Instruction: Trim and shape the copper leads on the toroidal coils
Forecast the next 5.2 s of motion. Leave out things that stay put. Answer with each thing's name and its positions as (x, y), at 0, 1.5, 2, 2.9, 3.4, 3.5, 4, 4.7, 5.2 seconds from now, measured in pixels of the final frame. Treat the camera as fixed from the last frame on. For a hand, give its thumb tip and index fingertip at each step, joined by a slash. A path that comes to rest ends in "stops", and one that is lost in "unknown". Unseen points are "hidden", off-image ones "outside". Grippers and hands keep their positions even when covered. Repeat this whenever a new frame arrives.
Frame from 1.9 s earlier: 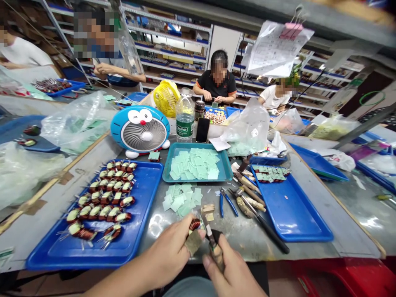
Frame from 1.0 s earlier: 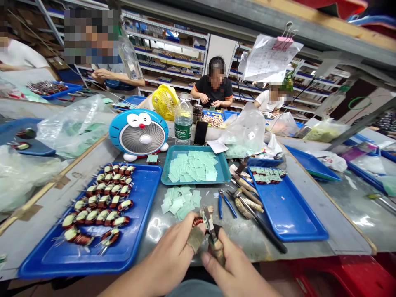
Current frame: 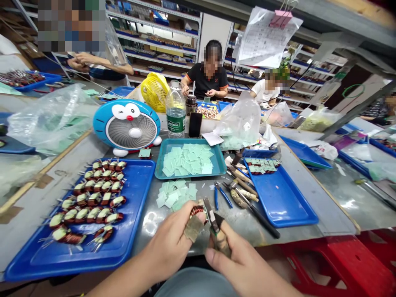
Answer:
copper toroidal coil with green base plate: (198, 212) (190, 209) (210, 216) (210, 222) (201, 215) (201, 214) (205, 218) (211, 210) (208, 209)
pliers with tape-wrapped handles: (216, 230) (228, 221) (233, 232) (236, 231) (239, 231) (232, 237) (231, 230) (229, 227) (224, 225)
left hand: (204, 215)/(202, 225) (187, 200)/(196, 213) (212, 228)/(206, 210) (217, 235)/(212, 211) (212, 227)/(203, 206) (212, 228)/(203, 208) (217, 227)/(209, 209) (216, 215)/(216, 215) (213, 212)/(212, 215)
right hand: (207, 253)/(202, 233) (220, 230)/(221, 226) (230, 241)/(227, 212) (238, 236)/(231, 212) (229, 240)/(223, 222) (224, 251)/(217, 232) (222, 243)/(219, 236) (221, 238)/(218, 231) (218, 240)/(218, 235)

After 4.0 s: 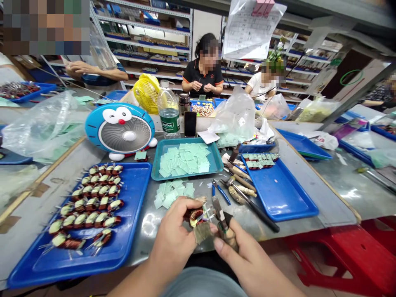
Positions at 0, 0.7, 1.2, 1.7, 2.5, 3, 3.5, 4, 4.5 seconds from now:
copper toroidal coil with green base plate: (198, 217) (203, 208) (202, 208) (196, 205) (183, 205) (180, 209) (181, 197) (183, 194) (181, 192)
pliers with tape-wrapped handles: (225, 228) (223, 224) (218, 223) (214, 219) (206, 219) (201, 224) (201, 213) (205, 214) (202, 209)
left hand: (210, 226)/(202, 208) (208, 214)/(209, 214) (205, 211)/(206, 213) (202, 207)/(201, 216) (189, 207)/(187, 221) (186, 210)/(187, 224) (187, 199)/(186, 211) (189, 194)/(188, 207) (181, 193)/(186, 200)
right hand: (215, 241)/(213, 234) (215, 236)/(211, 229) (213, 238)/(212, 233) (206, 236)/(206, 228) (201, 231)/(199, 228) (191, 240)/(190, 234) (196, 227)/(189, 218) (202, 226)/(199, 219) (204, 219)/(199, 214)

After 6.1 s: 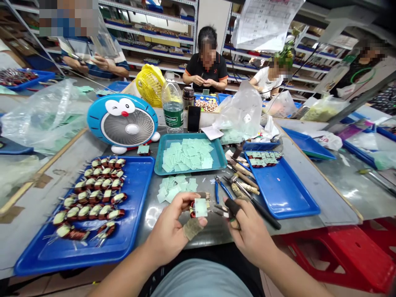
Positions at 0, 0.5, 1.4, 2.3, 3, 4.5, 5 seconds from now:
copper toroidal coil with green base plate: (198, 209) (206, 212) (209, 191) (216, 197) (218, 213) (203, 198) (203, 197)
pliers with tape-wrapped handles: (231, 218) (235, 223) (247, 209) (237, 204) (239, 222) (245, 225) (245, 225)
left hand: (202, 220)/(197, 200) (210, 228)/(208, 204) (206, 179)/(208, 180) (209, 182)/(213, 183) (214, 202)/(215, 198) (203, 202)/(203, 194) (201, 202)/(204, 195)
right hand: (232, 218)/(223, 199) (235, 224)/(221, 208) (233, 212)/(232, 202) (217, 213)/(227, 189) (219, 224)/(230, 199) (212, 201)/(206, 181) (202, 197)/(200, 196)

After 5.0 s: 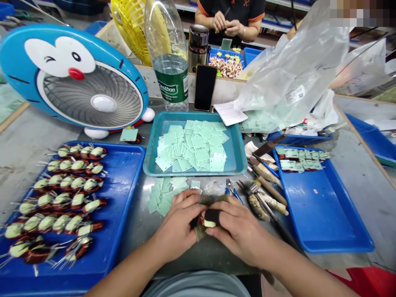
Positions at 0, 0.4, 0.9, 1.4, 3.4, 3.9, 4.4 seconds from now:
copper toroidal coil with green base plate: (209, 220) (209, 219) (222, 227) (214, 289) (167, 271) (192, 277) (184, 245)
small mallet with black grip: (275, 221) (275, 221) (275, 221) (275, 221) (285, 257) (281, 272) (276, 295)
left hand: (205, 224)/(211, 213) (209, 228)/(209, 212) (215, 239)/(212, 209) outside/(217, 243) outside/(176, 245) (207, 295)/(209, 261) (199, 261)/(200, 229)
right hand: (207, 228)/(204, 224) (228, 234)/(226, 207) (220, 254)/(219, 224) outside (287, 290)/(279, 263) unknown

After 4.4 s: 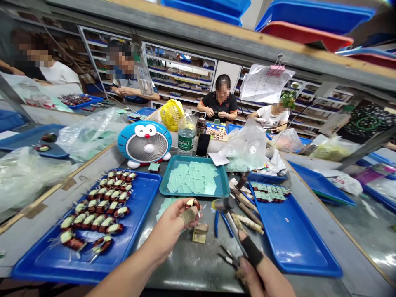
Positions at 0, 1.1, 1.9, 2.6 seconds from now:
copper toroidal coil with green base plate: (192, 207) (204, 210) (227, 200) (225, 203)
small mallet with black grip: (236, 238) (258, 234) (281, 251) (281, 251)
left hand: (199, 207)/(200, 206) (209, 207)/(208, 211) (214, 185)/(215, 182) (220, 215)/(221, 192)
right hand: (243, 265)/(244, 233) (258, 236)/(261, 248) (228, 212)/(230, 205) (224, 220)/(233, 207)

